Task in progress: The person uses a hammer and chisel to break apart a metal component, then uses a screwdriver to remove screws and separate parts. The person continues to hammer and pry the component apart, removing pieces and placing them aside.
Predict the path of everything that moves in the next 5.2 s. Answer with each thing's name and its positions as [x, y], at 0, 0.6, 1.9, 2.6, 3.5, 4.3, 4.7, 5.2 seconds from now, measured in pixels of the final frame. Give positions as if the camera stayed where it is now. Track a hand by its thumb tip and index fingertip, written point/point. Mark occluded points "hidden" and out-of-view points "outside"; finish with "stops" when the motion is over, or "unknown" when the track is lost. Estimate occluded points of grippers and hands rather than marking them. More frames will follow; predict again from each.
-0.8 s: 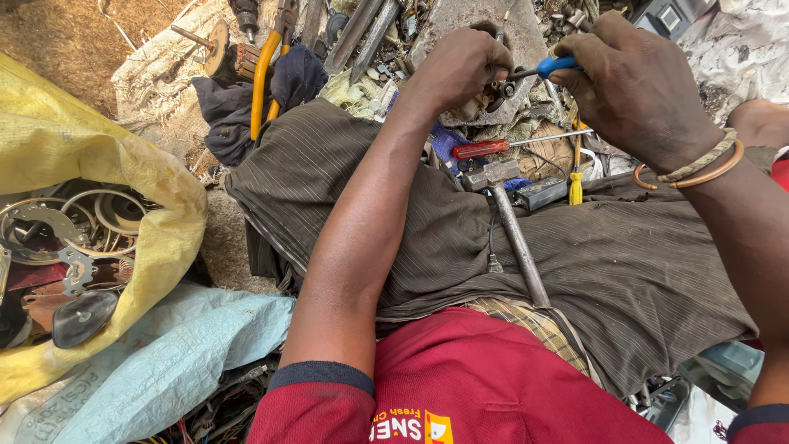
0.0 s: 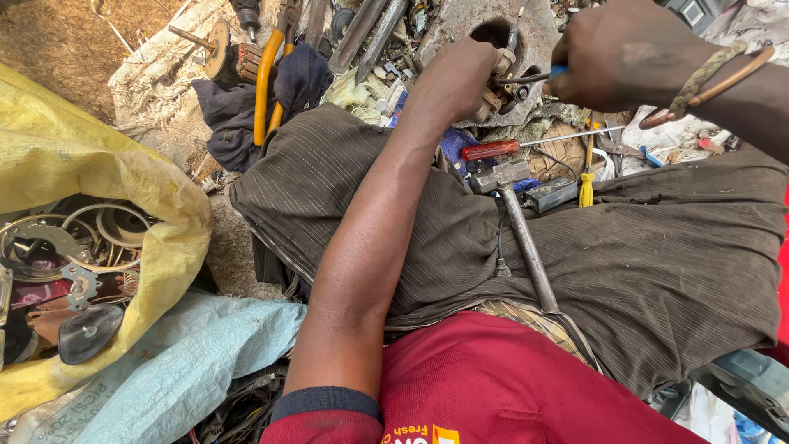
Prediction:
blue-handled screwdriver: [555, 74] [558, 61] [539, 65] [545, 69] [553, 70] [558, 70] [553, 73] [552, 80]
left hand: [474, 108]/[479, 82] [486, 86]/[511, 68] [483, 76]/[500, 67] [479, 69]/[493, 68] [483, 69]/[497, 65] [478, 97]/[503, 67] [476, 93]/[503, 66] [477, 97]/[498, 72]
right hand: [555, 90]/[574, 71] [545, 69]/[586, 70] [555, 54]/[559, 46] [539, 69]/[546, 60] [552, 62]/[586, 69] [560, 60]/[603, 78] [558, 60]/[605, 87] [546, 89]/[577, 86]

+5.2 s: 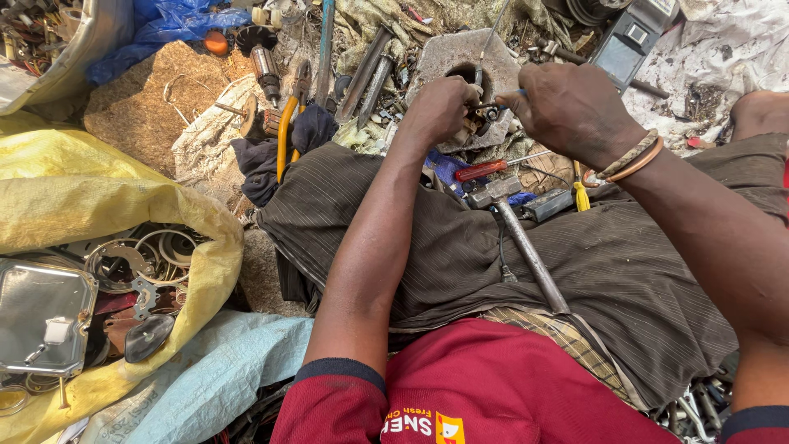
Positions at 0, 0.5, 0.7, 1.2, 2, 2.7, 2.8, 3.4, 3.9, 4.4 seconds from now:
blue-handled screwdriver: [509, 100] [508, 96] [503, 95] [598, 200] [597, 230] [602, 228] [612, 231] [592, 236] [573, 216] [597, 218]
left hand: [462, 128]/[476, 106] [463, 132]/[479, 103] [461, 121]/[473, 112] [479, 89]/[483, 88] [527, 157]/[528, 135] [543, 209]/[562, 174] [535, 205]/[549, 183] [541, 224]/[539, 207] [143, 72]/[131, 56] outside
right hand: [505, 107]/[532, 101] [509, 99]/[513, 84] [524, 97]/[515, 101] [602, 212]/[612, 212] [601, 228]/[587, 224] [574, 207]/[563, 199] [586, 209]/[578, 198] [555, 217]/[555, 205] [539, 201]/[533, 191] [565, 205]/[565, 191]

